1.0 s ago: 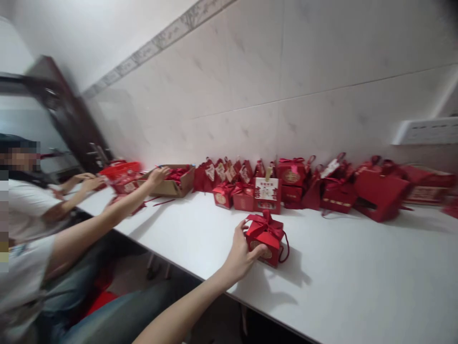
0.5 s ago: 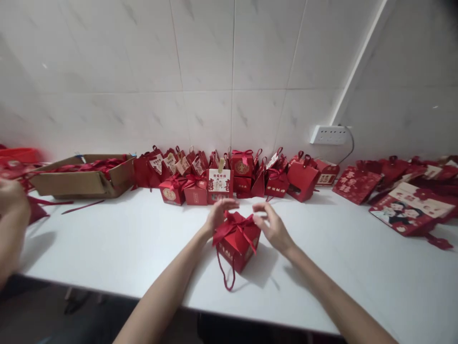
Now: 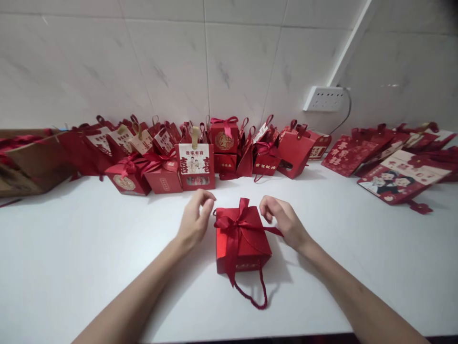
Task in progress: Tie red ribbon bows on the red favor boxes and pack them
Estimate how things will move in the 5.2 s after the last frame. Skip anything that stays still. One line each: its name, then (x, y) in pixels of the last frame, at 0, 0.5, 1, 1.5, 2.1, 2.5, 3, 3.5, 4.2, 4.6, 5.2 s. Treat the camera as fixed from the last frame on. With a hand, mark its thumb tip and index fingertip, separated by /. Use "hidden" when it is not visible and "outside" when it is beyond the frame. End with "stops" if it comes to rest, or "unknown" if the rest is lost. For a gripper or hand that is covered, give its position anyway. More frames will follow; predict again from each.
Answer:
red favor box with cord handle: (242, 241) (237, 241) (238, 239) (242, 243) (236, 229) (235, 230) (234, 229) (234, 226) (230, 232) (224, 236) (238, 241)
red satin ribbon: (237, 224) (231, 222) (233, 220) (236, 220) (237, 209) (236, 207) (235, 207) (235, 204) (230, 205) (228, 207) (240, 213)
left hand: (212, 198)/(213, 205) (227, 253)/(199, 268) (225, 215)/(214, 215) (223, 207)/(216, 215) (217, 196)/(209, 206) (221, 204)/(210, 217) (217, 198)/(207, 212) (217, 199)/(204, 209) (168, 188)/(164, 197) (111, 189)/(101, 195) (174, 158)/(175, 166)
right hand: (265, 197)/(264, 218) (249, 226)/(266, 246) (251, 195)/(248, 198) (258, 211)/(262, 214) (261, 205)/(263, 203) (258, 209)/(261, 197) (252, 211)/(257, 210) (256, 209)/(257, 200) (268, 211)/(268, 210) (326, 185)/(324, 183) (255, 218)/(272, 220)

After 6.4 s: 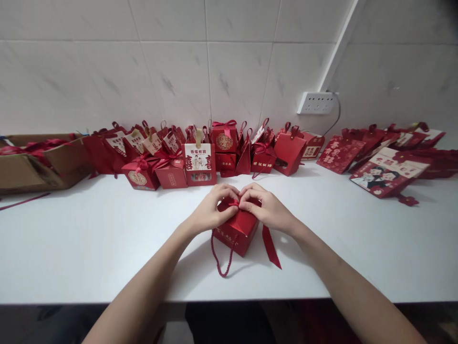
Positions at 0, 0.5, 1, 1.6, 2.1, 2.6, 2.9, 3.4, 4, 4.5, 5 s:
red favor box with cord handle: (236, 228) (235, 227) (235, 226) (235, 227) (236, 226) (234, 228) (235, 230) (236, 230) (238, 229) (237, 224) (241, 220)
red satin ribbon: (238, 204) (238, 200) (237, 197) (237, 201) (237, 197) (238, 196) (236, 199) (236, 197) (238, 195) (237, 192) (240, 188)
left hand: (239, 207)/(238, 208) (238, 203)/(235, 204) (237, 199)/(234, 202) (236, 201)/(233, 203) (234, 193)/(230, 198) (236, 194)/(231, 197) (240, 204)/(241, 203) (226, 202)/(230, 199) (232, 200)/(229, 197) (229, 189)/(223, 197) (232, 194)/(226, 199)
right hand: (241, 203)/(242, 208) (240, 202)/(241, 207) (240, 200)/(240, 204) (241, 205)/(242, 210) (243, 214)/(247, 211) (250, 210)/(258, 206) (239, 208)/(253, 211) (251, 210)/(261, 206) (248, 212)/(263, 207) (245, 201)/(262, 209) (263, 175)/(255, 200)

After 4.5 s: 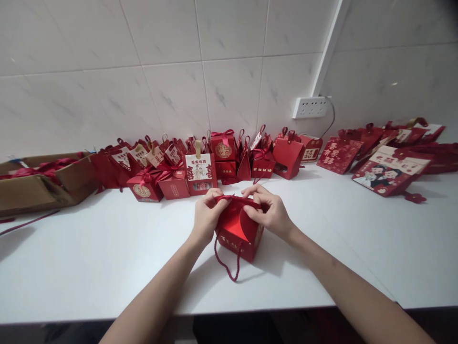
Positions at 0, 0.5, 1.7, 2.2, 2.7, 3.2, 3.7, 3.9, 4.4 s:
red favor box with cord handle: (239, 231) (243, 227) (233, 223) (233, 223) (234, 218) (241, 220) stops
red satin ribbon: (237, 199) (240, 195) (240, 194) (236, 198) (241, 129) (246, 136) (248, 139) (242, 136) (235, 144)
left hand: (229, 197)/(224, 204) (232, 201)/(227, 206) (181, 182)/(179, 184) (178, 169)/(176, 166) (232, 129)/(231, 140) (242, 137)/(238, 140) (252, 144)/(257, 143) (242, 128)/(241, 153) (235, 121)/(232, 146)
right hand: (245, 208)/(263, 214) (260, 182)/(256, 206) (287, 169)/(281, 174) (273, 159)/(267, 159) (248, 132)/(241, 135) (242, 145)/(247, 146) (241, 141)/(250, 116) (238, 138)/(242, 135) (249, 146)/(235, 153)

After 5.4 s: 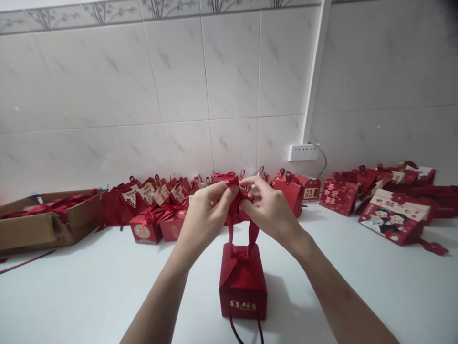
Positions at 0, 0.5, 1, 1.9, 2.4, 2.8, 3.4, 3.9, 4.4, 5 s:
red satin ribbon: (237, 203) (236, 197) (238, 199) (239, 207) (241, 247) (242, 252) (244, 260) (244, 261) (245, 265) (244, 267)
left hand: (239, 187)/(232, 209) (236, 185)/(228, 207) (240, 186)/(240, 203) (218, 197)/(214, 208) (184, 235)/(176, 240) unknown
right hand: (242, 200)/(238, 188) (241, 199)/(234, 192) (240, 198)/(251, 182) (262, 190)/(263, 203) (294, 230)/(315, 234) (264, 245)/(272, 247) (259, 248)/(265, 251) (264, 271)/(273, 276) (280, 286)/(294, 281) (285, 291)/(287, 284)

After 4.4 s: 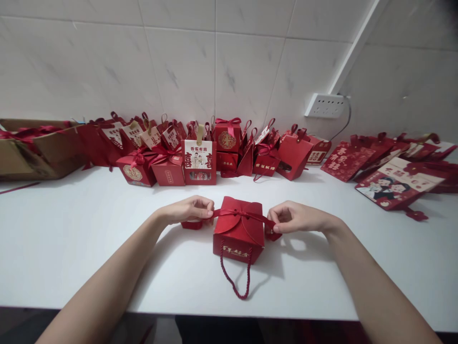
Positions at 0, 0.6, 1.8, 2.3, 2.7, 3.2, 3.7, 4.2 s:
red favor box with cord handle: (239, 231) (239, 231) (238, 236) (239, 237) (241, 242) (242, 237) (253, 238) (253, 238)
red satin ribbon: (239, 212) (238, 214) (239, 221) (240, 220) (242, 223) (242, 220) (249, 220) (246, 219)
left hand: (217, 215)/(203, 216) (211, 220)/(206, 219) (215, 224)/(200, 221) (215, 225)/(205, 226) (215, 228)/(207, 228) (219, 227)/(207, 226) (226, 229)/(213, 228) (225, 218)/(213, 222)
right hand: (271, 232)/(285, 229) (277, 236)/(277, 230) (265, 229)/(278, 227) (267, 228)/(275, 228) (263, 229)/(266, 238) (274, 220)/(269, 233) (260, 208)/(253, 217) (258, 208)/(250, 214)

